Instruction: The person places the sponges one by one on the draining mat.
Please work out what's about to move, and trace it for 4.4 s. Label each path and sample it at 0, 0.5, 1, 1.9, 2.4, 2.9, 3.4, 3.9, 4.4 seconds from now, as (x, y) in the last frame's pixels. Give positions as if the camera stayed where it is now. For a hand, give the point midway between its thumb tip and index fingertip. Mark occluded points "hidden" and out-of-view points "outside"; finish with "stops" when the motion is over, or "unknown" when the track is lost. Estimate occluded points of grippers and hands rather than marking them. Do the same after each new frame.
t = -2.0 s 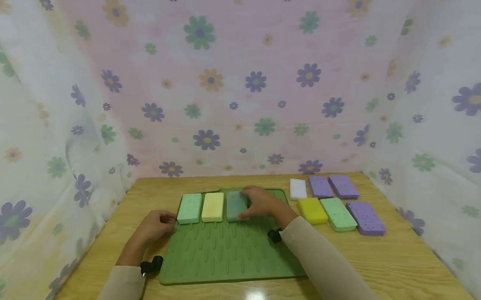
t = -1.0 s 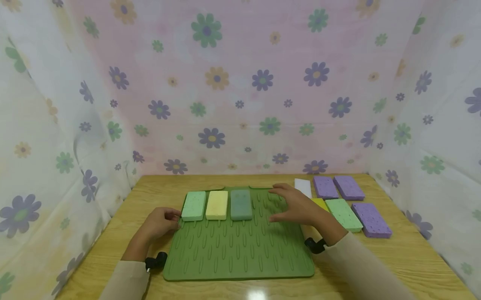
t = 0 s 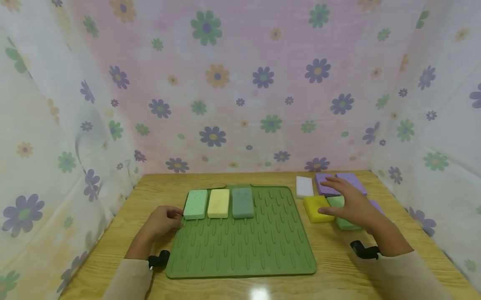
purple sponge: (376, 208) (376, 208) (376, 208) (372, 217) (373, 217) (373, 215) (374, 213) (375, 209) (356, 201)
right hand: (325, 198) (361, 194) (377, 199) (378, 212) (379, 212) (380, 212) (381, 210) (382, 205) (364, 198)

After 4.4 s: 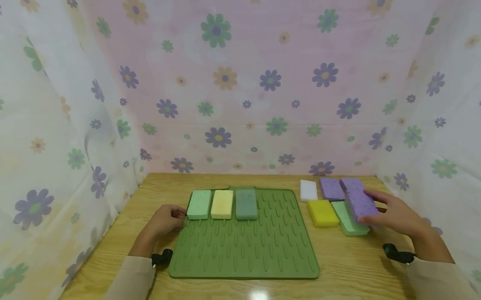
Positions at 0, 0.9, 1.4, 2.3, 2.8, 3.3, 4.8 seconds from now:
purple sponge: (362, 205) (334, 196) (320, 197) (296, 197) (284, 198) (274, 200) (268, 204)
right hand: (369, 203) (339, 198) (325, 195) (299, 195) (287, 197) (277, 198) (270, 202)

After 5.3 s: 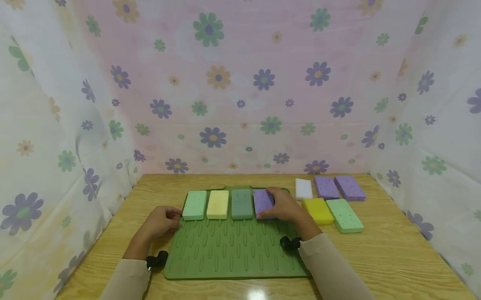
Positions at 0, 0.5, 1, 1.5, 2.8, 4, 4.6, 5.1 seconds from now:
light green sponge: (345, 215) (345, 215) (345, 215) (345, 215) (345, 215) (343, 216) (342, 213) (335, 206)
right hand: (266, 201) (270, 202) (287, 202) (304, 204) (340, 211) (343, 220) (344, 215) (336, 208)

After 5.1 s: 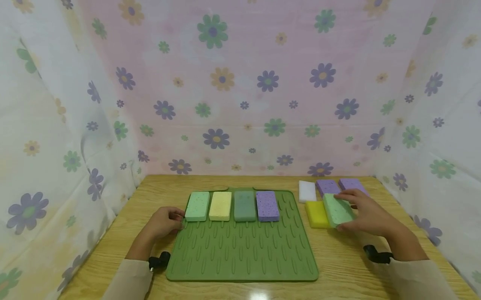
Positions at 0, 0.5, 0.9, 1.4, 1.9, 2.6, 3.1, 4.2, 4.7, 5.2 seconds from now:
light green sponge: (339, 210) (323, 207) (315, 206) (303, 204) (295, 202) (290, 205) stops
right hand: (341, 211) (325, 208) (316, 207) (305, 206) (297, 204) (292, 207) stops

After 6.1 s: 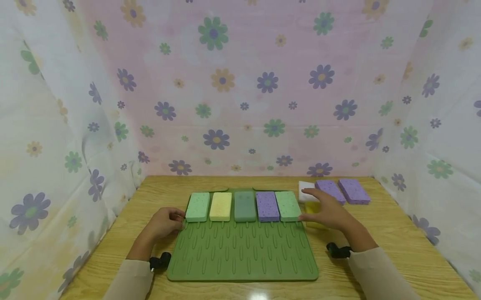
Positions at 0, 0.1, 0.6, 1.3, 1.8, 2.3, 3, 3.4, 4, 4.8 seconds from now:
bright yellow sponge: (313, 208) (313, 208) (313, 208) (319, 213) (320, 213) (319, 211) (310, 215) (296, 220) (272, 226) (242, 237)
right hand: (305, 205) (307, 206) (315, 210) (321, 214) (322, 213) (321, 210) (311, 216) (296, 221) (273, 230) (243, 240)

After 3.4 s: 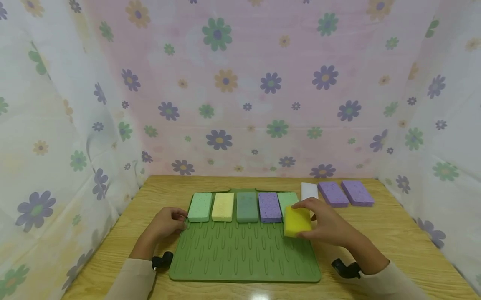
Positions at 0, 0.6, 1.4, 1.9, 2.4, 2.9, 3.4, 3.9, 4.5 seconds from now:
bright yellow sponge: (298, 221) (275, 227) (244, 237) (231, 239) (212, 237) (197, 240) (191, 241) stops
right hand: (298, 222) (275, 230) (246, 240) (231, 241) (214, 240) (200, 241) (196, 243) stops

